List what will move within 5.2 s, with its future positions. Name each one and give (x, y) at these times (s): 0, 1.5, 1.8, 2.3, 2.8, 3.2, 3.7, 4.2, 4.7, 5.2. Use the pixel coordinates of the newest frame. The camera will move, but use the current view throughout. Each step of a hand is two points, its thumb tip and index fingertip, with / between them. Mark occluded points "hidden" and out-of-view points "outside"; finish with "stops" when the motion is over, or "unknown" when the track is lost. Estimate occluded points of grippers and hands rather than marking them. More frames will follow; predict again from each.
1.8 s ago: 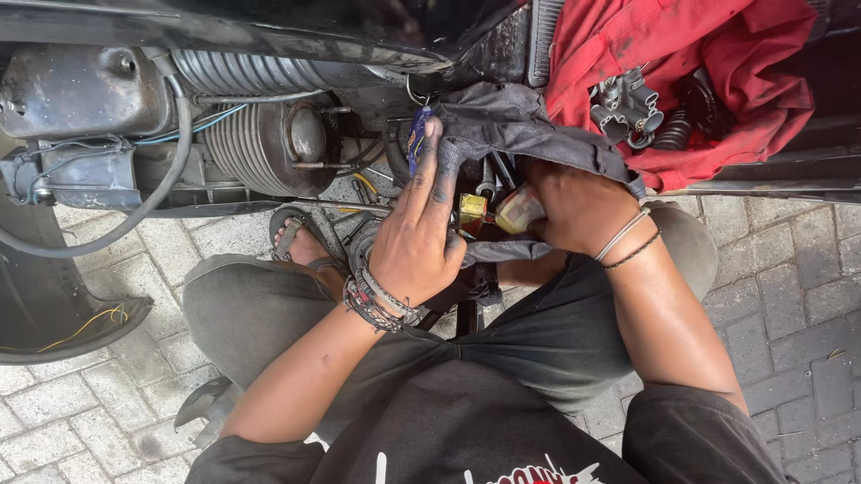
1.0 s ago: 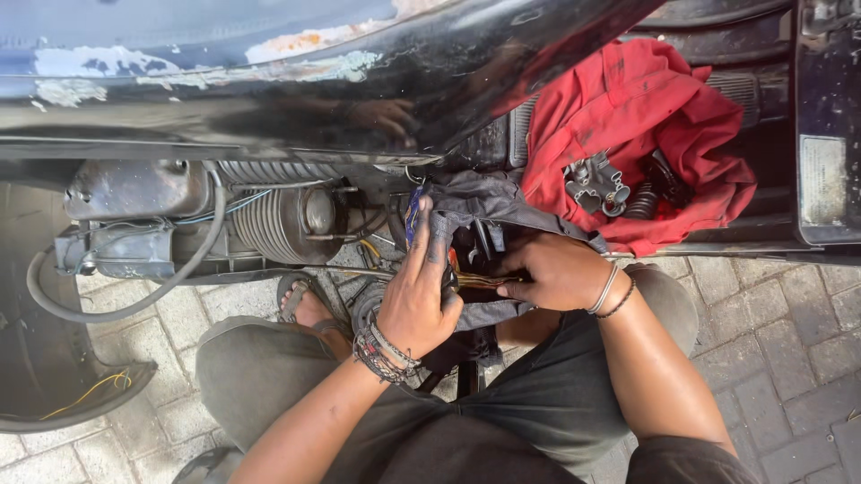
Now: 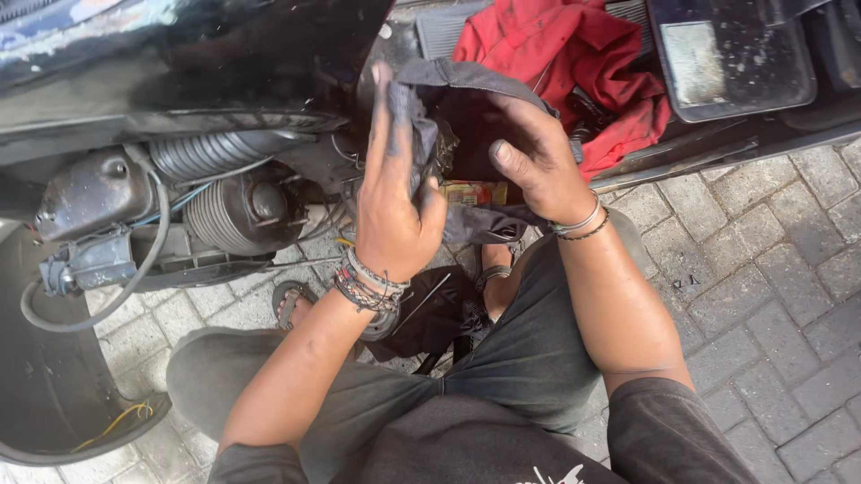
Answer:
gray fabric bag: (460, 134) (491, 117) (471, 130) (457, 121) (459, 114) (455, 120) (475, 114) (475, 107) (489, 99) (462, 127)
red cloth: (572, 74) (572, 74) (572, 74) (572, 74) (572, 74) (572, 74) (572, 74) (572, 74) (584, 124) (555, 149)
yellow and red packet: (474, 195) hidden hidden (472, 165) (461, 158) (453, 183) (454, 168) hidden hidden hidden
left hand: (425, 180)/(395, 90) (441, 142)/(445, 73) (444, 111)/(420, 81) (457, 157)/(420, 73) (403, 136)/(413, 68) (454, 165)/(429, 92) (438, 165)/(425, 80) (420, 122)/(427, 94) (478, 141)/(428, 80) (493, 207)/(488, 197)
right hand: (496, 149)/(481, 98) (554, 153)/(542, 124) (495, 158)/(492, 143) (471, 215)/(469, 145) (476, 180)/(476, 139) (470, 214)/(470, 212) (486, 154)/(523, 127) (528, 115)/(526, 108) (520, 206)/(531, 194) (558, 181)/(554, 177)

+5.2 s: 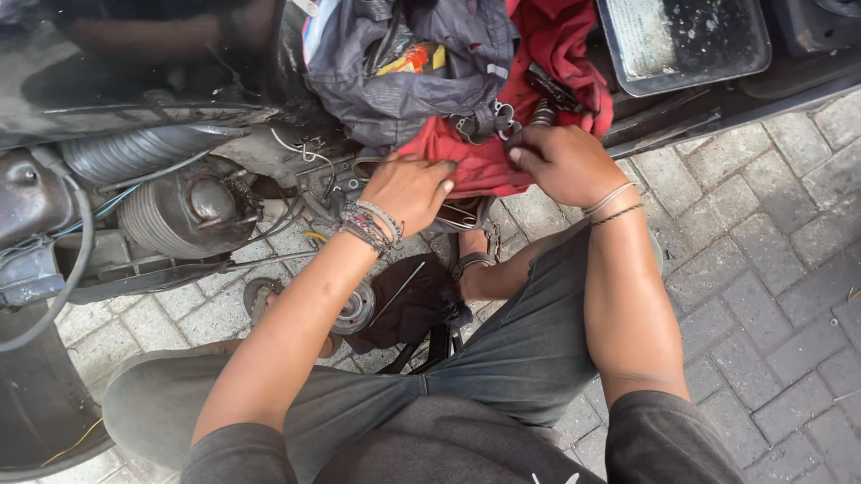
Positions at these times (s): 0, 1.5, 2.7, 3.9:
red cloth: (518, 121) (506, 125) (471, 141) (530, 131)
dark zippered tool pouch: (457, 208) (457, 208) (414, 203) (410, 205)
Y-shaped socket wrench: (408, 168) (408, 168) (408, 168) (426, 166)
left hand: (450, 185)/(445, 176) (412, 229)/(413, 220) (402, 218)/(405, 201) (422, 212)/(422, 203)
right hand: (514, 154)/(511, 151) (572, 106)/(559, 89) (448, 158)/(495, 95) (446, 173)/(447, 147)

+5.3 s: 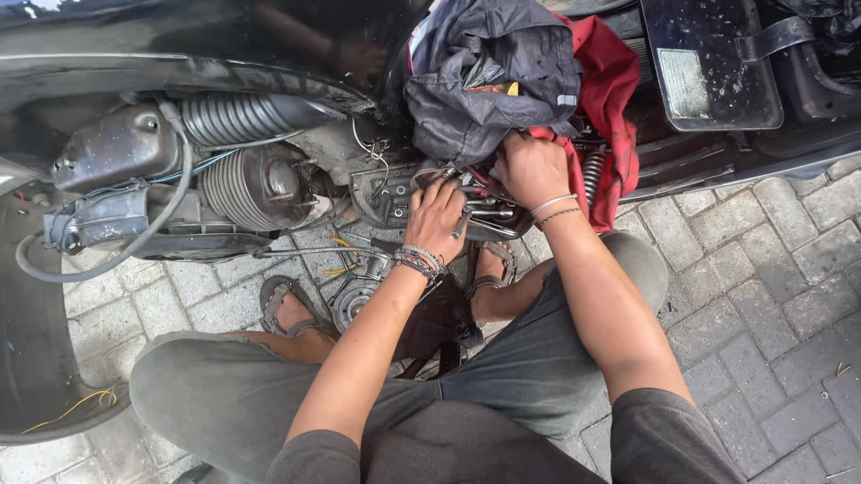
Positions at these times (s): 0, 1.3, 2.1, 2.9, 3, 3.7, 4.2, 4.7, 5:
Y-shaped socket wrench: (457, 175) hidden (483, 176) (484, 189) (483, 190) (483, 178) (478, 160) stops
looped wire spring tool: hidden hidden hidden hidden hidden (497, 171) (496, 158) (485, 146) (489, 143)
black cylindrical tool: hidden hidden hidden hidden hidden (474, 210) (494, 209) (529, 202) (601, 158)
left hand: (466, 217)/(460, 201) (467, 237)/(479, 196) (473, 194)/(464, 168) (464, 202)/(460, 191) (456, 200)/(458, 190) (454, 187)/(457, 174) (458, 179)/(457, 159) (466, 221)/(462, 206) (463, 186)/(461, 179)
right hand: (501, 156)/(513, 153) (519, 143)/(519, 135) (527, 141)/(526, 133) (523, 166)/(510, 159) (520, 167)/(509, 158) (508, 241)/(509, 244) (503, 215)/(501, 218) (531, 211)/(528, 202) (590, 163)/(592, 153)

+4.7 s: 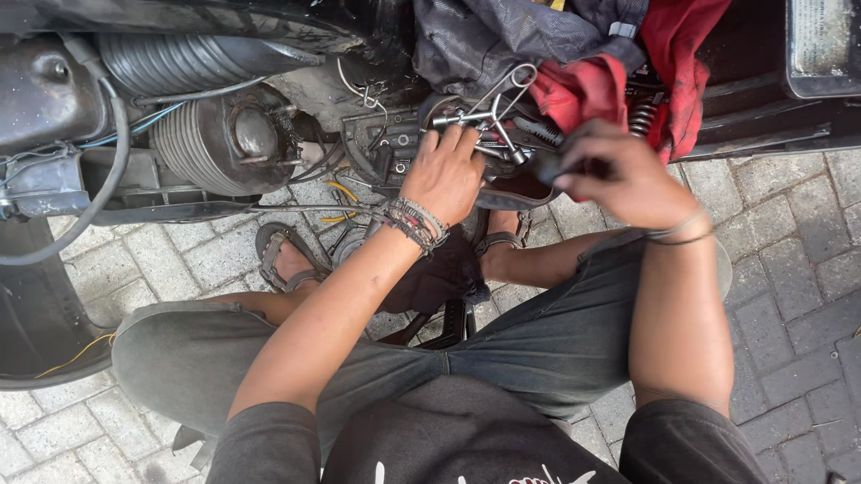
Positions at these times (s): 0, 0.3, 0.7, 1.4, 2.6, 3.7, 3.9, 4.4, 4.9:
black cylindrical tool: (558, 167) (654, 105) (636, 114) hidden hidden hidden hidden hidden hidden
left hand: (479, 183)/(475, 164) (477, 142)/(475, 133) (481, 127)/(466, 130) (480, 150)/(468, 152) (501, 139)/(476, 108) (492, 174)/(488, 139) (487, 165)/(472, 112) (494, 179)/(490, 133) (476, 183)/(469, 131)
right hand: (561, 182)/(558, 170) (639, 113)/(644, 100) (625, 121)/(628, 102) (568, 152)/(581, 119) (529, 106)/(556, 138) (510, 104)/(504, 105) (509, 121)/(503, 122) (512, 126)/(508, 125) (509, 134)/(509, 124)

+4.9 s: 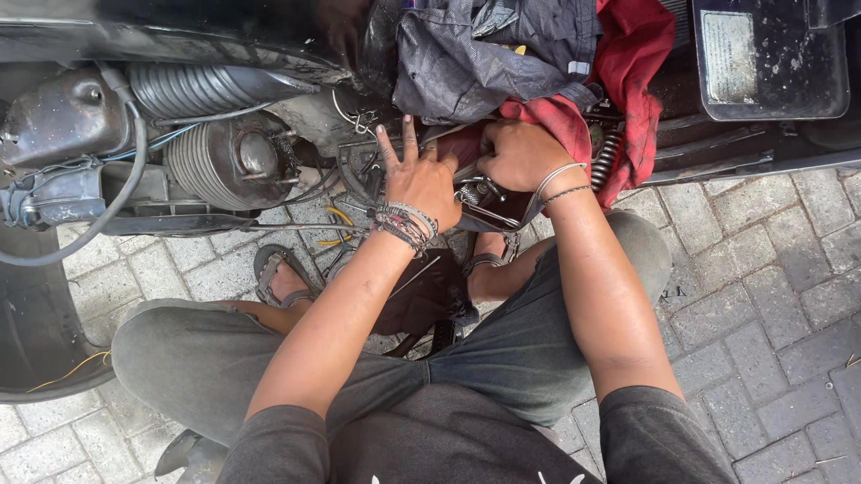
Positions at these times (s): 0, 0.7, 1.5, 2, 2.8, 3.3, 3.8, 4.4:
dark zippered tool pouch: (487, 181) (482, 180) (441, 163) (483, 172) stops
thin metal scraper: (416, 276) (416, 276) (416, 276) (416, 276) (416, 276) (410, 273) (376, 278) (285, 292)
left hand: (455, 206)/(450, 160) (455, 203)/(445, 157) (367, 242)/(345, 224) (418, 303)/(405, 291) (414, 296)/(410, 291) (416, 292)/(414, 284) (410, 273)/(399, 277) (312, 306)/(323, 278)
right hand: (485, 162)/(486, 155) (472, 161)/(474, 139) (408, 150)/(421, 104) (388, 218)/(377, 192) (404, 177)/(393, 164) (392, 197)/(385, 182) (393, 218)/(381, 198) (330, 285)/(299, 271)

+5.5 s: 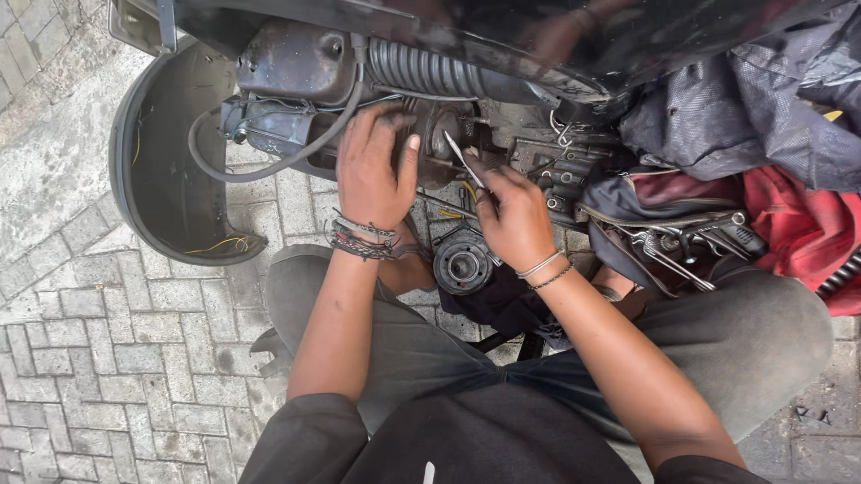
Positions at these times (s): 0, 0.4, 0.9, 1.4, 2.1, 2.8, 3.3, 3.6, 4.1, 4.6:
thin metal scraper: (471, 169) (472, 157) (453, 165) (454, 162) (451, 159) (458, 159) (467, 159) (466, 159) (465, 167) (465, 202)

